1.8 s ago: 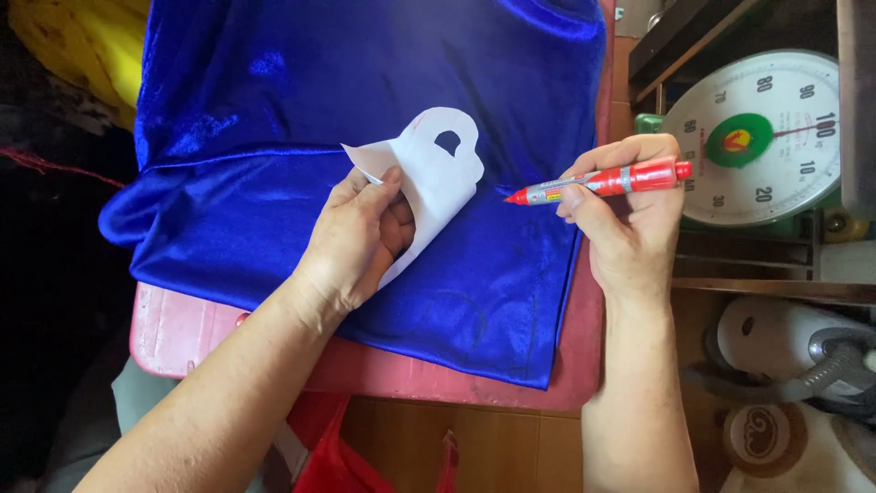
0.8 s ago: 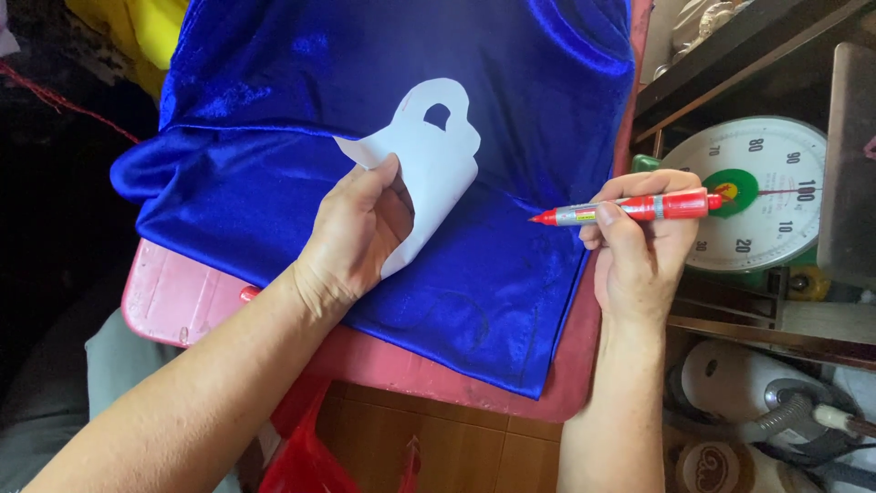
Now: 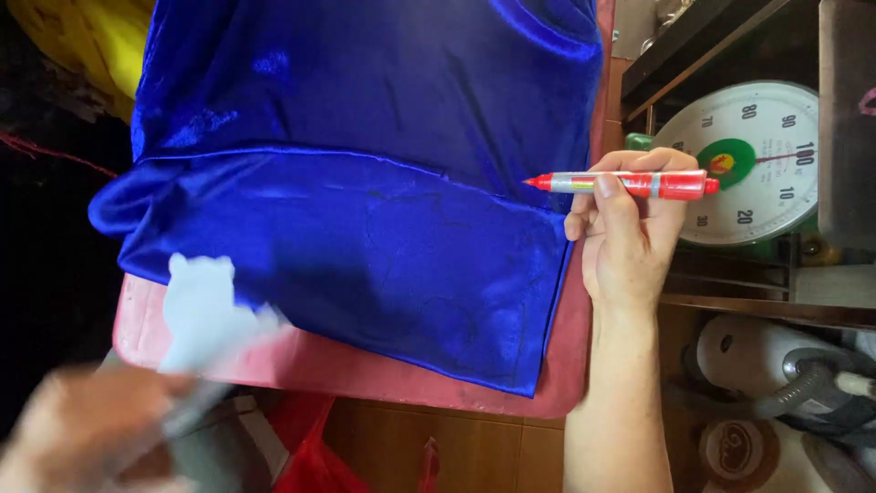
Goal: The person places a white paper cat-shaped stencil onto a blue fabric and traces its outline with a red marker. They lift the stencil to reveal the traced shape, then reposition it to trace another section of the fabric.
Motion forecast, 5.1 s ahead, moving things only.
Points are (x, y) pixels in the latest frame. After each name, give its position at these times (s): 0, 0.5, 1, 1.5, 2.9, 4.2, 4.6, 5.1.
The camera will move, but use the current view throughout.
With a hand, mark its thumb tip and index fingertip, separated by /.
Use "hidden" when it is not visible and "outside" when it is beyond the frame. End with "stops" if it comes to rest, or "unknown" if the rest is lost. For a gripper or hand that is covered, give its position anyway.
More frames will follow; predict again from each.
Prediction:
white paper cat stencil: (212, 336) (280, 399) (303, 401) (307, 401) (319, 403) (310, 409) stops
red marker: (621, 183) (621, 186) (622, 187) (622, 189) (613, 203) (579, 207) stops
left hand: outside/(191, 406) (269, 459)/(289, 434) (305, 443)/(323, 438) (311, 445)/(330, 438) (318, 452)/(339, 445) (325, 443)/(335, 441) stops
right hand: (605, 175)/(638, 173) (604, 176)/(635, 176) (606, 177)/(635, 177) (606, 180)/(635, 180) (594, 198)/(625, 186) (547, 210)/(600, 187) (546, 211)/(596, 189) (553, 210)/(601, 190)

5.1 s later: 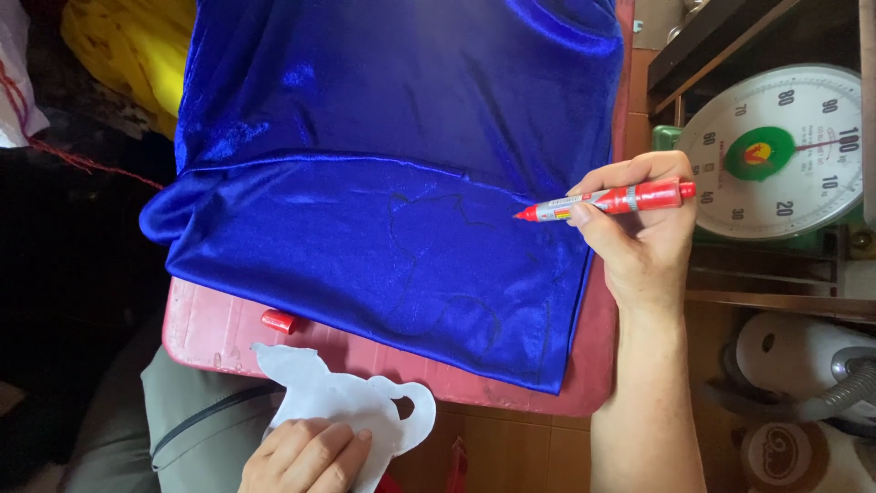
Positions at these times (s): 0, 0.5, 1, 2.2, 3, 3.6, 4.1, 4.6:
white paper cat stencil: (338, 403) (339, 402) (339, 401) (338, 404) (288, 454) outside outside outside
red marker: (605, 201) (623, 211) (636, 220) (648, 219) (632, 190) (722, 261) (482, 228) (467, 230)
left hand: (361, 440)/(364, 435) (360, 439)/(364, 435) (360, 439)/(365, 435) (358, 444)/(364, 437) outside/(307, 491) outside outside outside
right hand: (574, 204)/(622, 182) (591, 216)/(632, 187) (611, 230)/(644, 191) (629, 223)/(658, 187) (637, 169)/(643, 174) (722, 270)/(740, 216) (443, 256)/(462, 214) (430, 252)/(458, 216)

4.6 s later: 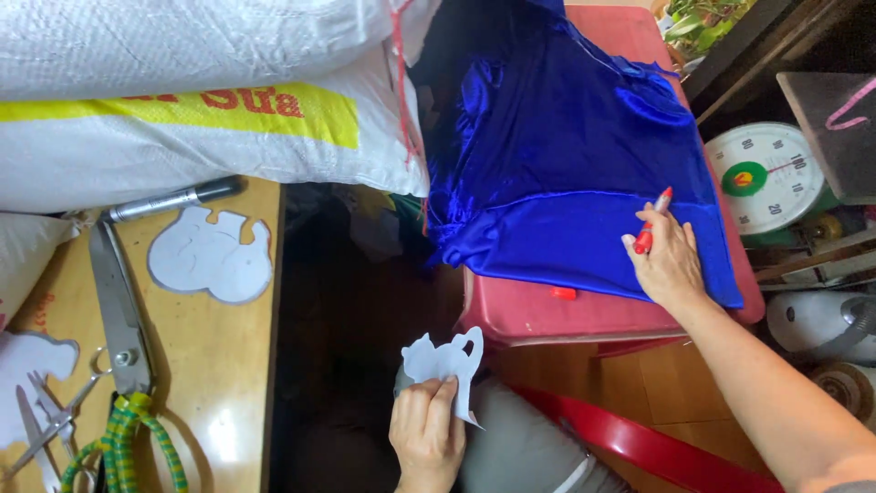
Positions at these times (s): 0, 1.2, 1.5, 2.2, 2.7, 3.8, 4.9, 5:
white paper cat stencil: (441, 367) (533, 277) (540, 286) (582, 267) (596, 236) (593, 235) (690, 186) (694, 183)
red marker: (653, 220) (637, 278) (627, 255) (645, 232) (668, 206) (661, 205) (766, 186) (767, 187)
shiny blue fabric: (575, 164) (575, 164) (575, 164) (575, 164) (584, 167) (574, 169) (582, 153) (598, 142)
left hand: (449, 391)/(451, 379) (516, 309)/(535, 294) (546, 311)/(551, 307) (611, 313)/(618, 292) (446, 258)/(445, 250) (373, 188)/(369, 181) (569, 192)/(571, 180) (593, 196)/(590, 207)
right hand: (627, 240)/(641, 215) (619, 302)/(622, 288) (606, 279)/(612, 260) (609, 264)/(635, 231) (627, 231)/(659, 206) (621, 235)/(653, 207) (731, 190)/(773, 176) (728, 191)/(773, 180)

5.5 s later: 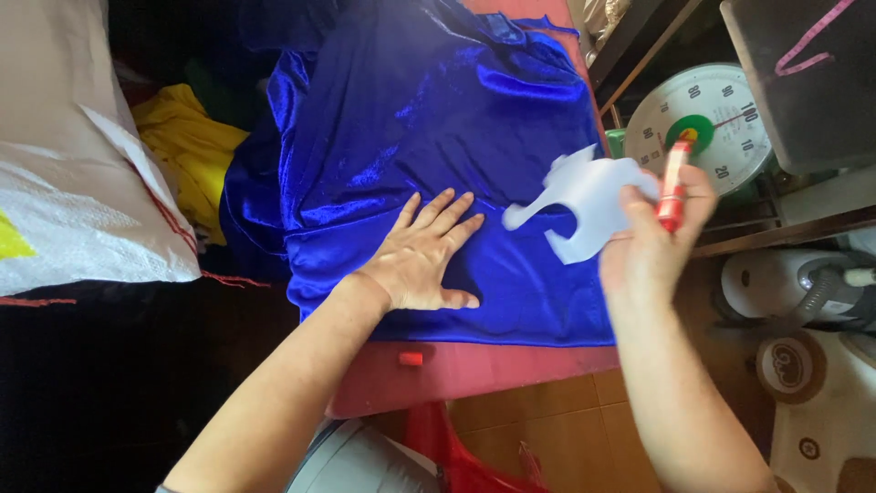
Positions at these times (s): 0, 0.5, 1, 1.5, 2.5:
white paper cat stencil: (586, 194) (549, 180) (655, 156) (707, 154) (432, 352)
red marker: (673, 181) (632, 177) (743, 176) (802, 188) (529, 307)
shiny blue fabric: (434, 167) (431, 169) (427, 172) (438, 166) (406, 250)
left hand: (474, 307)/(481, 218) (469, 332)/(472, 244) (522, 253)/(533, 206) (528, 262)/(537, 204) (402, 391)/(369, 332)
right hand: (626, 196)/(680, 175) (594, 188)/(639, 169) (690, 183)/(750, 165) (747, 181)/(818, 173) (474, 351)/(528, 294)

